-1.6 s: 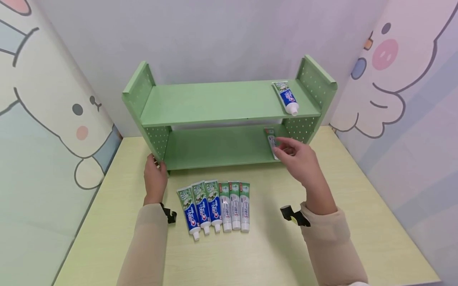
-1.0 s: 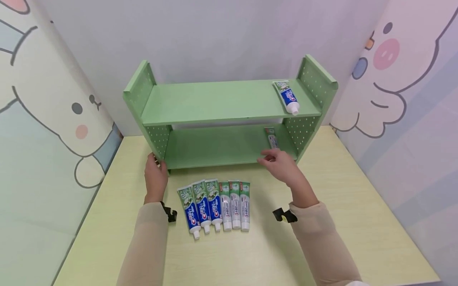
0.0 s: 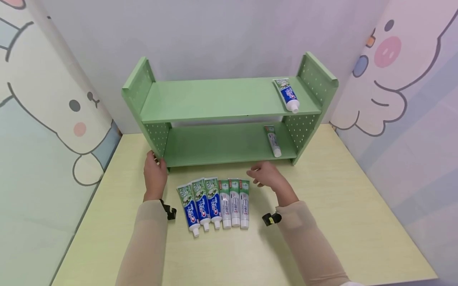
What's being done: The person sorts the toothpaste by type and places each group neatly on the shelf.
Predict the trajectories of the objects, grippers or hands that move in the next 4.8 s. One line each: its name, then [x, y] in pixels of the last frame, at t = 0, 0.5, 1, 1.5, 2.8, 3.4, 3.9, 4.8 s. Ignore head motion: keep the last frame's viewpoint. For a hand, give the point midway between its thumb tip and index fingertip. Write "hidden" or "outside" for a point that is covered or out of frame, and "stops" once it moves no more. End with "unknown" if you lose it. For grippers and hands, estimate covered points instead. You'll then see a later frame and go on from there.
white toothpaste tube with green end: [244, 203] [244, 203] [244, 203] [244, 203] [244, 203] [245, 204] [245, 201] [247, 194]
right hand: [250, 172] [248, 180] [247, 190] [246, 199] [244, 205] [245, 202] [246, 200] [249, 191]

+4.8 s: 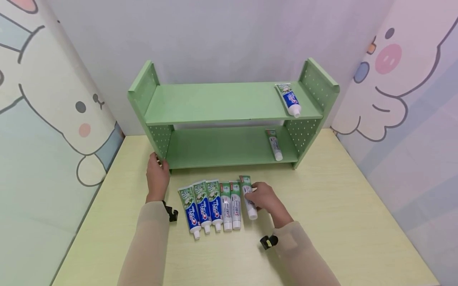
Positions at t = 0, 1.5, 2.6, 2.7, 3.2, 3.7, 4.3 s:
white toothpaste tube with green end: [248, 197] [248, 169] [250, 153] [249, 153] [249, 149] stops
right hand: [250, 194] [250, 164] [252, 150] [251, 149] [252, 145] stops

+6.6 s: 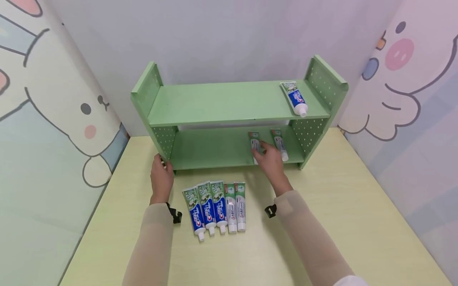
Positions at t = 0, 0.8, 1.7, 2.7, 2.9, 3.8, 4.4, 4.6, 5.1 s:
right hand: [256, 146] [251, 156] [245, 175] [242, 199] [241, 204] [239, 209] [239, 209] [240, 208] [242, 203]

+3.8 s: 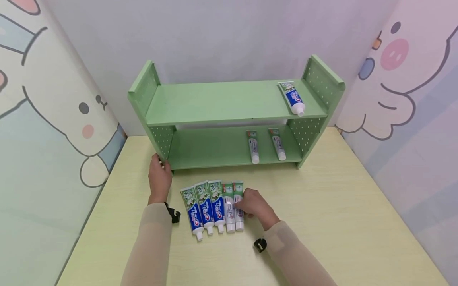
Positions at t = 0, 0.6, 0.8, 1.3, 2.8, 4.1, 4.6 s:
white toothpaste tube with green end: [239, 207] [239, 206] [239, 206] [240, 203] [237, 190] [233, 166] [232, 159]
right hand: [237, 208] [238, 208] [238, 207] [240, 202] [238, 186] [234, 162] [232, 154]

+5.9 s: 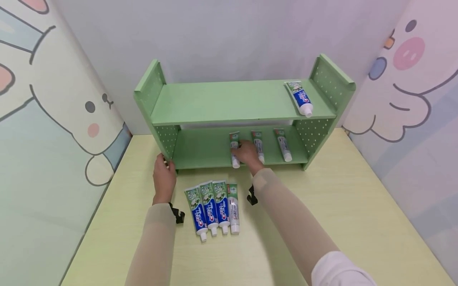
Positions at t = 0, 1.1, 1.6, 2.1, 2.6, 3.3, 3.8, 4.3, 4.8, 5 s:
right hand: [236, 145] [232, 146] [233, 150] [235, 147] [234, 148] [235, 156] [236, 162] [237, 174] [236, 186] [237, 190]

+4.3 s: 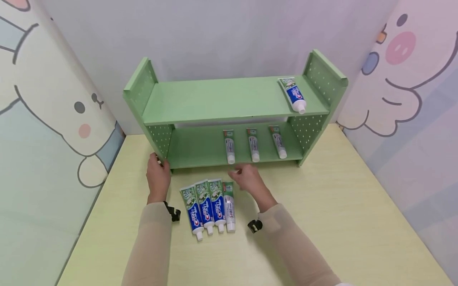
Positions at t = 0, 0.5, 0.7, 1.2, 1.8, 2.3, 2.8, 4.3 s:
right hand: [231, 172] [232, 184] [232, 189] [230, 202] [229, 209] [229, 212] [229, 211] [230, 198]

